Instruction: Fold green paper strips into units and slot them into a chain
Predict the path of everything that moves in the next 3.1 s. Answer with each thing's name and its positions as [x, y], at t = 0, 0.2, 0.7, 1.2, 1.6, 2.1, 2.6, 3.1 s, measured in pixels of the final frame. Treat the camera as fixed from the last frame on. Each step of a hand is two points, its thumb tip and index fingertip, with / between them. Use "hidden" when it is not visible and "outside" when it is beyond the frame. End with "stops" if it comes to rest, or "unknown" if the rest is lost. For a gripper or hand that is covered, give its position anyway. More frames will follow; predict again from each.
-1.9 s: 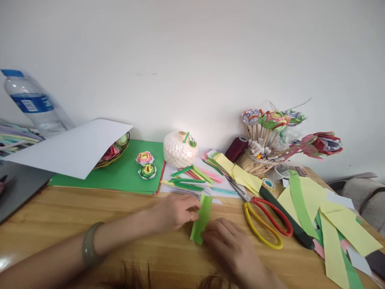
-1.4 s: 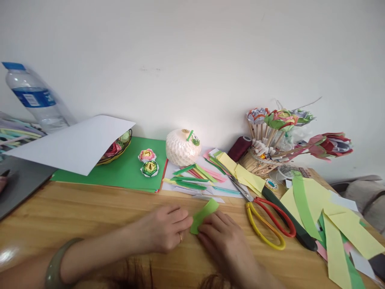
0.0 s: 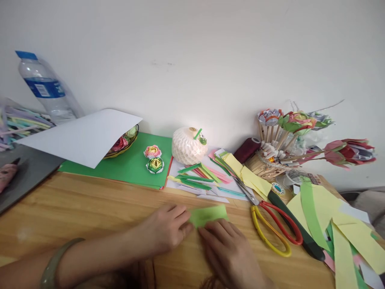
light green paper strip: [208, 216] [203, 219] [205, 234] [204, 235] stops
left hand: [189, 228]/[187, 226] [187, 222]/[189, 219] [188, 222]/[191, 219] [186, 222]/[192, 217] [186, 224]/[191, 219] [187, 221]/[192, 216] stops
right hand: [207, 241]/[197, 234] [197, 249]/[191, 232] [204, 215]/[202, 212] [203, 213]/[203, 215] [203, 213]/[203, 216] [203, 213]/[196, 211] [201, 217]/[197, 215] [202, 217]/[198, 215]

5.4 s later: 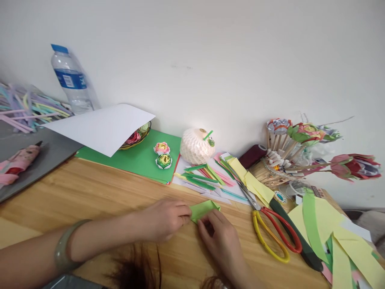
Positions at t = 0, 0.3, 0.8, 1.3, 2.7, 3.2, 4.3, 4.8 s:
light green paper strip: [203, 210] [203, 209] [204, 209] [203, 212] [201, 231] [201, 226] stops
right hand: [202, 219]/[201, 226] [202, 217]/[201, 224] [201, 216]/[201, 223] [203, 235]/[195, 227] [206, 213]/[205, 214] [207, 208]/[201, 209] [206, 213]/[199, 208] [205, 207]/[201, 208]

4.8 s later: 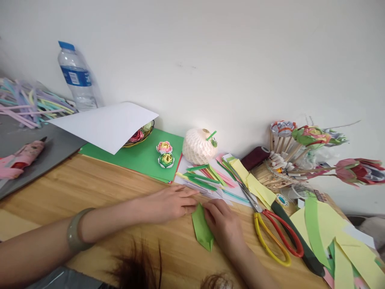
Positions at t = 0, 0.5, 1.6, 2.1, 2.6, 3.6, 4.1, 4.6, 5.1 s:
light green paper strip: [203, 227] [202, 228] [204, 228] [205, 209] stops
left hand: [186, 211]/[196, 211] [188, 214]/[200, 211] [187, 214]/[198, 210] [193, 211]/[189, 211] [193, 210]/[188, 212] [191, 206]/[191, 211] [189, 206]/[189, 209] [194, 205]/[194, 204] [195, 213]/[192, 212]
right hand: [207, 208]/[202, 209] [206, 213]/[201, 212] [219, 217]/[209, 214] [220, 220]/[213, 220] [217, 220]/[214, 223] [215, 213]/[216, 220] [214, 213]/[215, 218] [214, 214]/[209, 214] [221, 226]/[209, 218]

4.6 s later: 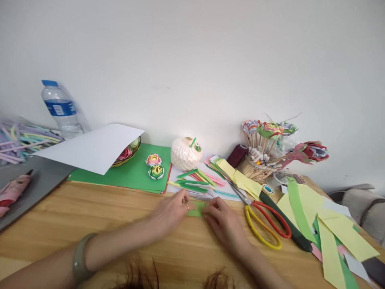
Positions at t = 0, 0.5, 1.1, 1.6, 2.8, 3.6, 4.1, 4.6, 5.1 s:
light green paper strip: [196, 209] [196, 209] [193, 215] [189, 220] [193, 217] stops
left hand: [187, 209]/[188, 208] [188, 216]/[186, 216] [187, 217]/[190, 211] [185, 209]/[189, 215] [181, 223]/[179, 225] [181, 217]/[181, 221] [179, 227]/[186, 222] [178, 232]/[185, 226] [176, 230]/[188, 222]
right hand: [207, 213]/[202, 215] [214, 223]/[202, 218] [197, 248]/[182, 245] [204, 220]/[195, 218] [206, 219]/[203, 221] [203, 214]/[204, 220] stops

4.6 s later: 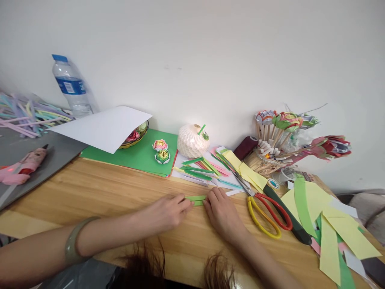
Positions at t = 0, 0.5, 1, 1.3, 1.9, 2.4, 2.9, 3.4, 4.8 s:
left hand: [182, 214]/[189, 209] [180, 212]/[191, 206] [179, 213]/[192, 207] [181, 212]/[193, 206] [176, 212]/[190, 206] [176, 213]/[189, 205] [178, 212]/[188, 207] [182, 211]/[186, 208] [187, 198]/[186, 197]
right hand: [205, 199]/[205, 204] [205, 199]/[205, 204] [206, 199]/[206, 205] [214, 200]/[207, 195] [201, 219]/[194, 204] [201, 218]/[194, 202] [213, 208]/[204, 199] [201, 211]/[196, 201] [203, 197]/[204, 200]

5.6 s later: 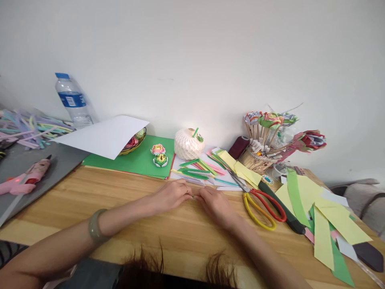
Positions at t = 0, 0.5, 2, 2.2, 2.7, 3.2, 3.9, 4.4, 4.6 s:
light green paper strip: [194, 197] [195, 193] [195, 186] [195, 186] [196, 171] [193, 161] hidden hidden hidden
light green paper strip: hidden hidden hidden hidden hidden [226, 156] [224, 159] [194, 209] [195, 206]
left hand: [190, 195]/[190, 197] [186, 190]/[185, 193] [174, 175]/[180, 177] [188, 189]/[184, 185] [190, 176]/[190, 180] [188, 167]/[188, 170] [190, 179]/[193, 171] [185, 211]/[183, 213] [187, 213]/[183, 214]
right hand: [197, 195]/[199, 200] [203, 193]/[203, 198] [222, 164]/[217, 159] [221, 162]/[226, 152] [224, 159]/[227, 153] [233, 155]/[229, 157] [222, 162]/[217, 161] [200, 219]/[195, 216] [205, 215]/[202, 213]

